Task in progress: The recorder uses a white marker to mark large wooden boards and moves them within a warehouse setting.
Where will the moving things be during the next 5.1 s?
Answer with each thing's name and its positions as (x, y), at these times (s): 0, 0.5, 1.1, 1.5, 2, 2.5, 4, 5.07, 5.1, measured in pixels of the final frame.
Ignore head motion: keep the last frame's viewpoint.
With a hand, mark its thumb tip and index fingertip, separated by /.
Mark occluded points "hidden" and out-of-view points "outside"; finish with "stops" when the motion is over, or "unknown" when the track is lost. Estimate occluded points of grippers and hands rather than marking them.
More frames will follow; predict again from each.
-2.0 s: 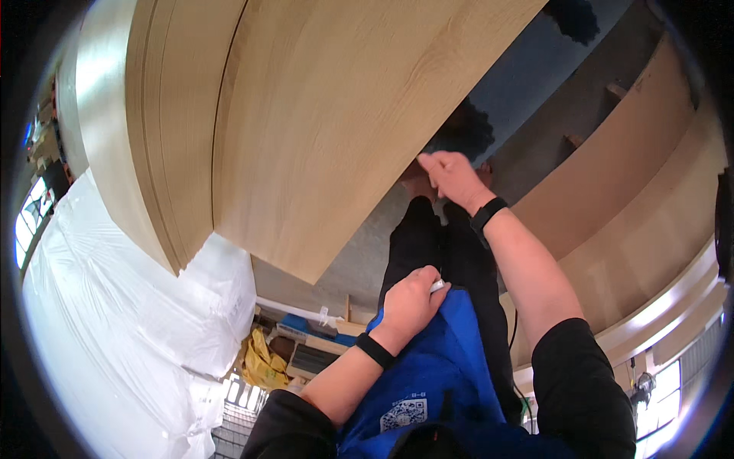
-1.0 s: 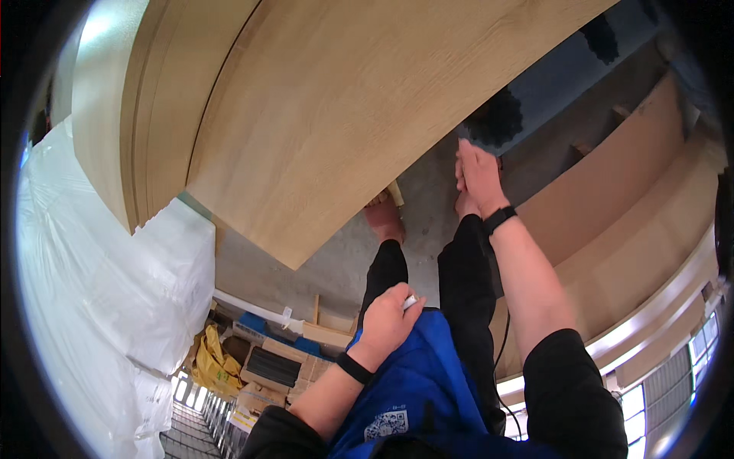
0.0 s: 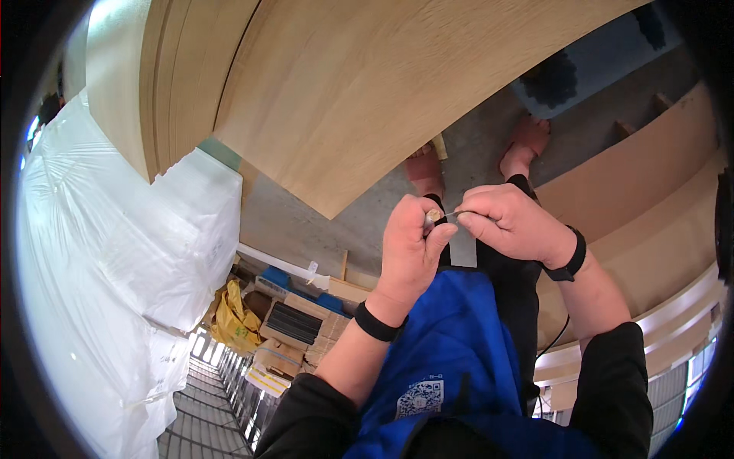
white marker stick: (431, 219) (438, 218) (438, 213) (435, 216) (464, 284) (462, 279) (460, 280) hidden hidden
metal scraper blade: (453, 215) (455, 215) (456, 206) (472, 175) (538, 94) (528, 78) (534, 77) hidden hidden
left hand: (455, 221)/(435, 216) (460, 222)/(440, 213) (457, 214)/(438, 207) (451, 214)/(437, 213) (474, 287)/(461, 282) (474, 284)/(460, 279) (472, 282)/(457, 278) (451, 283)/(442, 279) (451, 281)/(442, 278)
right hand: (463, 223)/(467, 222) (462, 227)/(475, 225) (460, 221)/(472, 216) (481, 186)/(484, 172) (541, 87)/(526, 100) (531, 74)/(517, 90) (537, 73)/(523, 88) (540, 103)/(531, 99) (542, 103)/(535, 97)

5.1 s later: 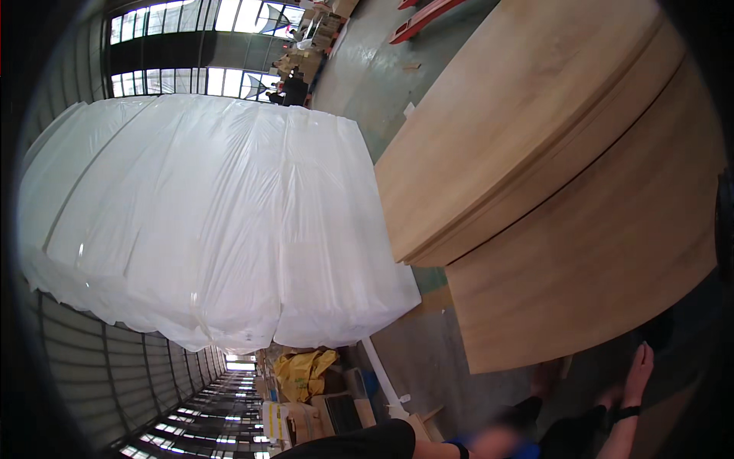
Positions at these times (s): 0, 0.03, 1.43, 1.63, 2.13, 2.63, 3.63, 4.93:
metal scraper blade: hidden hidden (647, 337) (640, 332) (631, 331) (646, 327) (650, 328) hidden
right hand: (644, 349)/(641, 345) (645, 349)/(644, 344) (647, 342)/(645, 354) (642, 334)/(641, 349) (632, 332)/(634, 346) (648, 328)/(647, 346) (651, 329)/(646, 344) (638, 332)/(644, 322)

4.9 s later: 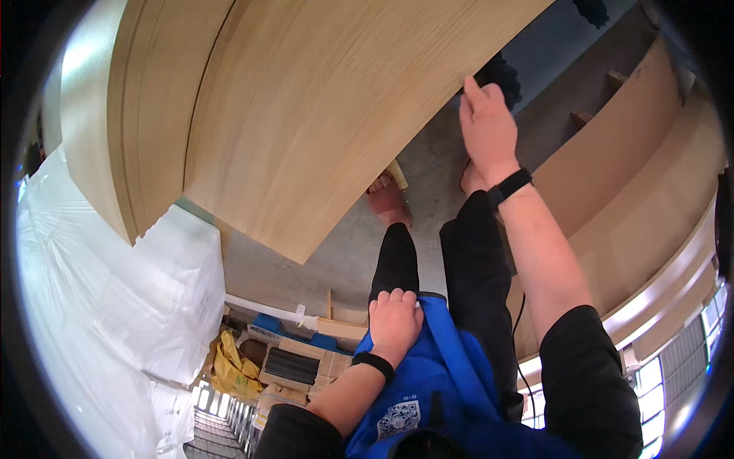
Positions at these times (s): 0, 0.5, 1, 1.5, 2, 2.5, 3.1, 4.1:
metal scraper blade: hidden (429, 135) (437, 155) (424, 157) (408, 151) (410, 155) (412, 149) (420, 133)
right hand: (466, 100)/(467, 85) (434, 156)/(428, 137) (437, 171)/(433, 156) (430, 177)/(422, 162) (419, 168)/(412, 156) (417, 165)/(414, 159) (415, 152)/(426, 165) (424, 133)/(441, 136)

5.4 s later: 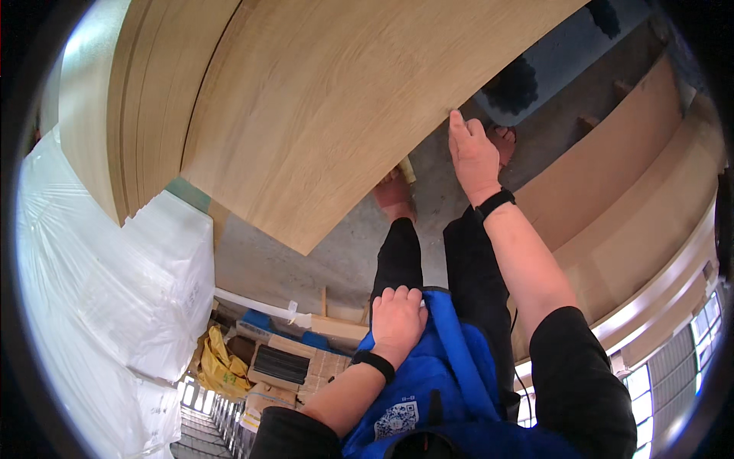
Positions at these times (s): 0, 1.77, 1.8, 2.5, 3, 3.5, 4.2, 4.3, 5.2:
metal scraper blade: (453, 111) (470, 95) (470, 96) (478, 112) (468, 101) (484, 110) hidden hidden (345, 228)
right hand: (454, 134)/(449, 115) (467, 119)/(471, 102) (466, 116)/(470, 99) (476, 131)/(485, 111) (479, 117)/(473, 101) (493, 125)/(490, 110) (480, 101)/(476, 86) (450, 123)/(443, 107) (362, 238)/(349, 231)

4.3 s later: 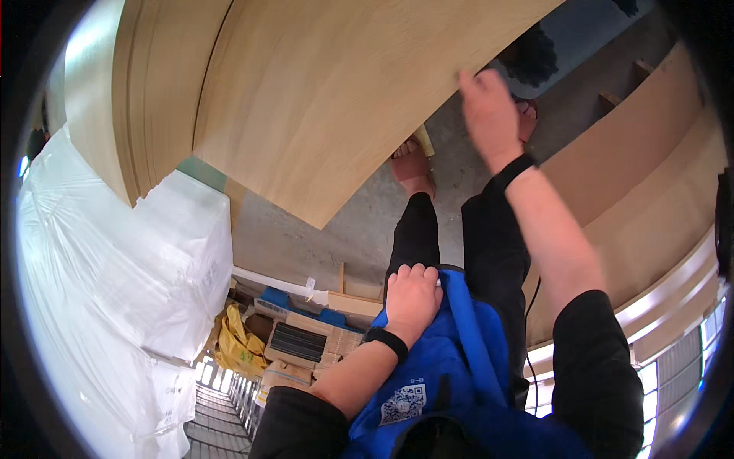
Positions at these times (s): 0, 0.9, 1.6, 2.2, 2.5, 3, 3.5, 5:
white marker stick: (438, 282) (438, 289) (360, 261) (380, 247) (427, 173) (409, 160) (401, 167) (331, 293)
metal scraper blade: hidden (361, 201) (380, 218) (400, 236) (450, 176) (429, 156) (413, 166) hidden
left hand: (436, 287)/(431, 280) (436, 295)/(430, 288) (334, 251)/(352, 227) (360, 292)/(356, 266) (356, 329)/(357, 301) (357, 330)/(359, 302) (358, 328)/(359, 301) (322, 289)/(333, 287)
right hand: (469, 92)/(461, 76) (379, 211)/(365, 203) (365, 264)/(361, 255) (368, 242)/(371, 243) (423, 165)/(429, 155) (401, 150)/(403, 145) (389, 159)/(394, 156) (381, 250)/(376, 233)

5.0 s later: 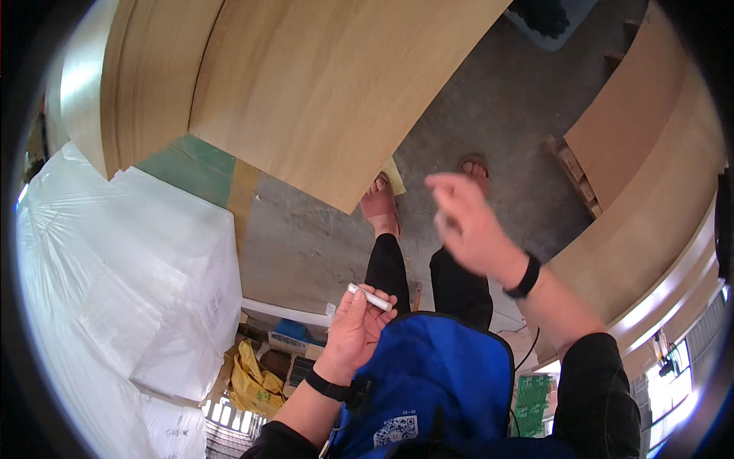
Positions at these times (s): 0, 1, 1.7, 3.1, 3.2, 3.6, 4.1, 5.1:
white marker stick: (370, 297) (395, 312) (399, 321) (394, 324) (398, 323) (397, 322) (394, 317) (576, 97)
metal scraper blade: hidden hidden hidden hidden hidden (362, 212) (433, 220) (604, 29)
left hand: (357, 292)/(372, 288) (400, 316)/(403, 321) (403, 328)/(403, 331) (398, 332)/(397, 331) (401, 332)/(401, 332) (400, 328)/(400, 331) (397, 320)/(397, 320) (603, 105)/(588, 118)
right hand: (439, 219)/(432, 193) (430, 145)/(419, 131) (415, 147)/(412, 130) (368, 231)/(351, 224) (375, 220)/(356, 211) (386, 226)/(368, 213) (450, 234)/(437, 221) (613, 49)/(610, 29)

